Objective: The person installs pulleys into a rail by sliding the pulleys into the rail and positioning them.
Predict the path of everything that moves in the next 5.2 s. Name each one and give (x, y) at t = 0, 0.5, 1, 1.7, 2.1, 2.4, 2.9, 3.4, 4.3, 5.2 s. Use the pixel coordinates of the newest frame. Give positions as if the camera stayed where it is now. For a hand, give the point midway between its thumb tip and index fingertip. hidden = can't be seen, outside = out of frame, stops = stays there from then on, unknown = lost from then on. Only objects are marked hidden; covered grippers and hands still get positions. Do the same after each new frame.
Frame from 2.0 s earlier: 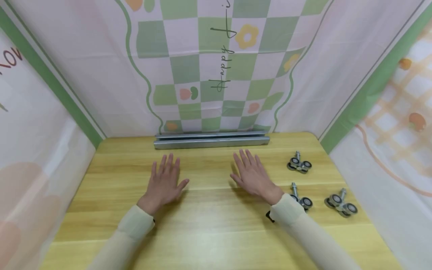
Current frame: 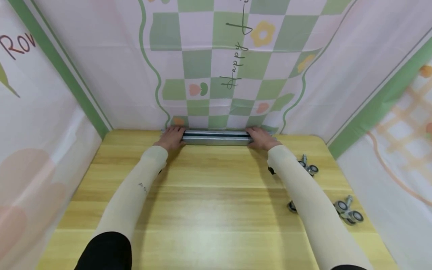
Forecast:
silver metal channel rail: (217, 138) (216, 140) (214, 147) (208, 166) (205, 175) (205, 179) stops
left hand: (196, 135) (194, 137) (189, 145) (178, 165) (175, 173) (175, 177) (174, 179) (174, 179) (170, 179) (168, 178)
right hand: (256, 137) (255, 139) (256, 149) (253, 168) (252, 176) (252, 179) (252, 182) (251, 181) (284, 172) (301, 185)

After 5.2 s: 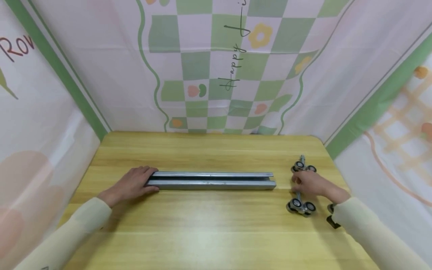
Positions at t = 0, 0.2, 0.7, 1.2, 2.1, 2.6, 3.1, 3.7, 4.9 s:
four-wheel metal pulley with bolt: (300, 206) (300, 206) (301, 206) (301, 207) (301, 208) (301, 209) (302, 211) (302, 215) (300, 219)
right hand: (300, 186) (300, 188) (299, 191) (301, 191) (303, 192) (304, 192) (307, 194) (310, 201) (308, 215)

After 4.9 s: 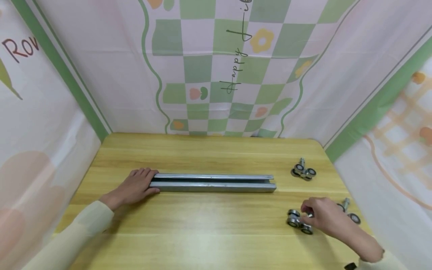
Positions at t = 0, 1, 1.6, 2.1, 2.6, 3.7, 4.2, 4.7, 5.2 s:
four-wheel metal pulley with bolt: (300, 221) (299, 220) (299, 220) (299, 220) (298, 219) (297, 190) (290, 187) (284, 185) (282, 184)
right hand: (308, 218) (307, 221) (309, 221) (309, 221) (308, 219) (306, 189) (300, 185) (293, 182) (289, 183)

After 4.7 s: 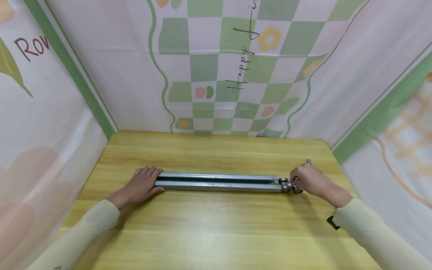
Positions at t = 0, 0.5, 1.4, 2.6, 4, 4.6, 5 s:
four-wheel metal pulley with bolt: (290, 186) (288, 186) (283, 185) (277, 184) (269, 183) (264, 183) (261, 183)
right hand: (299, 184) (295, 184) (290, 183) (286, 183) (280, 182) (275, 181) (272, 182)

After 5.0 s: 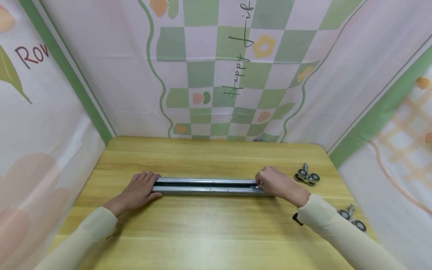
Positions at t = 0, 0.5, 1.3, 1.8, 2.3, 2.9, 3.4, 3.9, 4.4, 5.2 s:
four-wheel metal pulley with bolt: (259, 187) (255, 186) (248, 186) (243, 186) (238, 185) (230, 185) (225, 186) (219, 185) (214, 185) (208, 185)
right hand: (269, 186) (265, 185) (259, 185) (254, 185) (249, 185) (240, 185) (236, 185) (231, 184) (225, 185) (218, 184)

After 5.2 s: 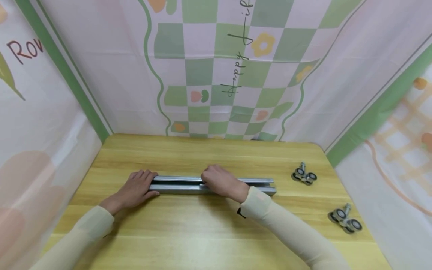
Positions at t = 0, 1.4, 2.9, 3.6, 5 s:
left hand: (168, 183) (168, 183) (209, 174) (222, 180) (216, 182)
right hand: (216, 183) (233, 180) (254, 185) stops

